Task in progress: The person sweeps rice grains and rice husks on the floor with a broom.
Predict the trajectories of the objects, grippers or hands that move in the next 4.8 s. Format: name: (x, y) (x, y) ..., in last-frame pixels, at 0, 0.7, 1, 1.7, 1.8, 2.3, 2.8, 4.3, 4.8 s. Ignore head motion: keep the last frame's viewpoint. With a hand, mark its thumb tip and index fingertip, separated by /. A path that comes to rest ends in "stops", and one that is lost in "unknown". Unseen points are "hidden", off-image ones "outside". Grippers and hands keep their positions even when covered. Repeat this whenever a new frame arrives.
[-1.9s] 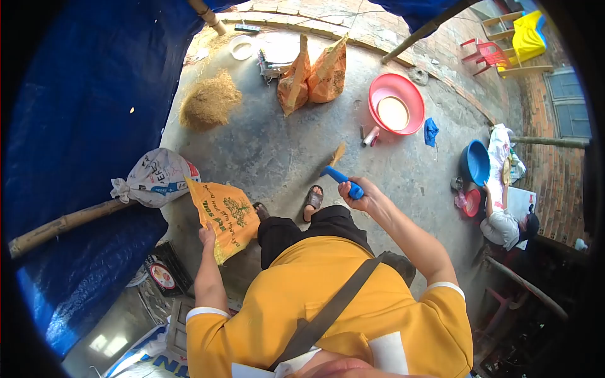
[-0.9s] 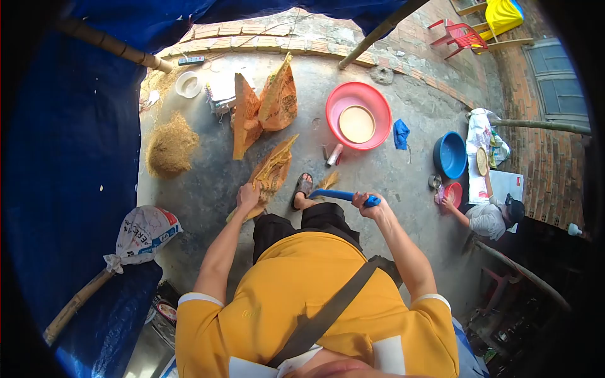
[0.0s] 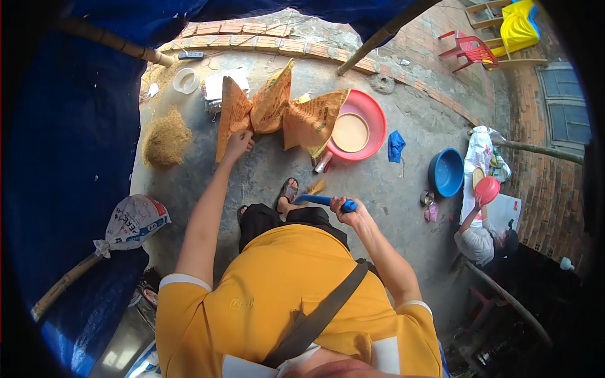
broom with blue handle: (318, 199) (245, 247) (235, 305) (220, 282) (209, 261) (253, 305) (251, 280) (261, 313) (300, 345)
left hand: (250, 133)/(252, 136) (241, 261)/(244, 260) (255, 299)/(257, 297) (298, 306)/(299, 303) (283, 306)/(283, 303) (310, 293)/(311, 290) (330, 287)/(332, 284) (355, 312)/(354, 309) (344, 313)/(343, 310)
right hand: (341, 198)/(335, 199) (270, 239)/(263, 249) (248, 299)/(255, 307) (220, 263)/(226, 264) (218, 246)/(222, 246) (254, 286)/(259, 285) (225, 255)/(237, 258) (275, 307)/(275, 306) (288, 336)/(290, 335)

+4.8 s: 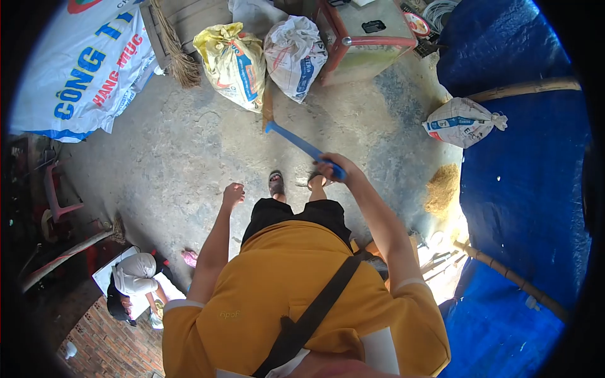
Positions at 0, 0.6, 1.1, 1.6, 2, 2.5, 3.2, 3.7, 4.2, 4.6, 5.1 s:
broom with blue handle: (288, 136) (383, 152) (398, 136) (426, 159) (452, 153) (438, 94) (469, 89) (464, 84) (489, 106) (474, 72) (482, 102)
left hand: (242, 186)/(243, 186) (251, 184)/(253, 185) (292, 149)/(293, 150) (312, 140)/(312, 141) (329, 114)/(327, 116) (359, 66)/(357, 69) (381, 69)/(379, 72) (403, 78)/(401, 80) (417, 72)/(416, 75) (404, 79)/(401, 80) (405, 73)/(403, 75)
right hand: (321, 156)/(321, 162) (410, 182)/(399, 181) (400, 169)/(396, 171) (439, 192)/(432, 189) (441, 164)/(442, 169) (445, 117)/(443, 116) (469, 110)/(467, 108) (468, 102)/(465, 102) (488, 117)/(490, 119) (473, 81)/(471, 82) (483, 115)/(482, 115)

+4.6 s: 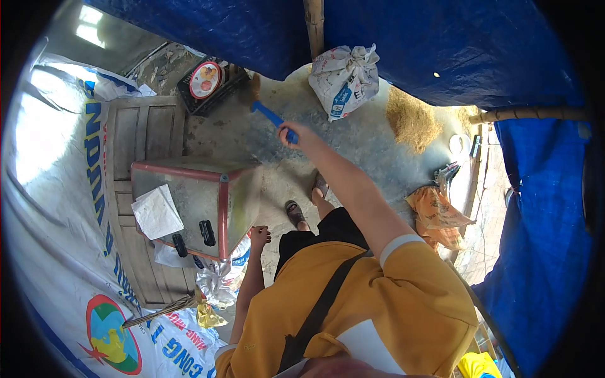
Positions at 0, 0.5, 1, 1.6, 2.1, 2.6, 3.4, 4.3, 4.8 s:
broom with blue handle: (267, 112) (317, 166) (293, 184) (328, 234) (387, 227) (411, 237) (440, 216) (441, 242) (437, 219)
left hand: (266, 228)/(268, 227) (260, 223)/(262, 222) (254, 240)/(256, 239) (254, 253)/(256, 254) (285, 241)/(286, 241) (313, 240)/(312, 240) (324, 235)/(322, 235) (358, 159)/(355, 161) (371, 142)/(369, 144)
right hand: (282, 124)/(283, 128) (335, 182)/(335, 187) (322, 191)/(323, 197) (345, 259)/(346, 263) (409, 235)/(410, 240) (430, 260)/(428, 263) (440, 250)/(439, 251) (437, 300)/(431, 299) (445, 207)/(443, 208)

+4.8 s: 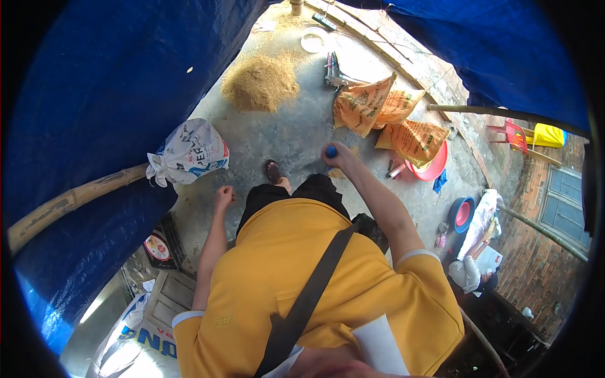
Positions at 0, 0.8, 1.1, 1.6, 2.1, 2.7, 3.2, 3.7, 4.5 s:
broom with blue handle: (334, 159) (336, 110) (332, 72) (324, 52) (318, 44) (327, 64) (308, 75) (289, 111) (290, 113)
left hand: (230, 188)/(232, 188) (243, 174)/(245, 175) (254, 148)/(255, 149) (261, 150)/(263, 152) (260, 135)/(261, 135) (249, 157)/(251, 159) (240, 184)/(242, 185) (237, 210)/(239, 211) (260, 213)/(262, 214)
right hand: (327, 142)/(327, 144) (333, 114)/(336, 117) (363, 102)/(364, 104) (354, 76)/(355, 79) (326, 64)/(328, 67) (334, 84)/(337, 85) (354, 106)/(357, 109) (335, 126)/(334, 130) (334, 124)/(326, 130)

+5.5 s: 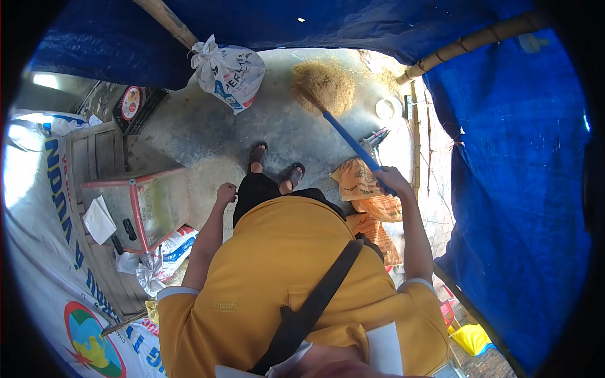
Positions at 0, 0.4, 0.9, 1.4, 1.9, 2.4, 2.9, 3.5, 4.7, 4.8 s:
broom with blue handle: (340, 130) (297, 136) (338, 118) (320, 133) (234, 223) (324, 170) (234, 258) (253, 165) (258, 239) (271, 218)
left hand: (235, 186)/(235, 188) (239, 182)/(240, 183) (239, 203)/(241, 203) (245, 189)/(247, 190) (239, 221)/(242, 221) (245, 263)/(248, 263) (253, 287)/(256, 287) (247, 254)/(249, 252) (247, 284)/(251, 285) (246, 285)/(251, 286)
right hand: (377, 174)/(378, 178) (337, 147)/(335, 153) (377, 162)/(366, 159) (352, 179)/(344, 177) (270, 200)/(269, 209) (326, 193)/(329, 195) (272, 254)/(271, 259) (297, 158)/(290, 166) (299, 228)/(296, 234) (313, 222)/(310, 224)

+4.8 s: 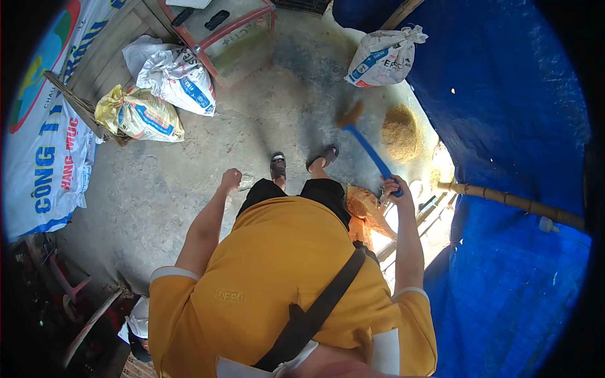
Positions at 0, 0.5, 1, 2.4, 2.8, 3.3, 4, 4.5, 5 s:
broom with blue handle: (363, 142) (304, 147) (277, 181) (295, 202) (330, 204) (155, 247) (170, 246) (150, 242) (200, 192)
left hand: (239, 173)/(240, 179) (244, 183)/(244, 189) (250, 202)/(251, 208) (242, 234)/(241, 237) (253, 220)/(255, 217) (171, 246)/(176, 246) (191, 253)/(195, 254) (159, 262)/(162, 264) (228, 206)/(229, 209)
right hand: (390, 175)/(383, 175) (336, 186)/(333, 190) (328, 182)/(318, 189) (350, 210)/(340, 214) (323, 209)/(325, 212) (188, 268)/(189, 266) (259, 241)/(259, 239) (262, 225)/(263, 221) (287, 238)/(287, 235)

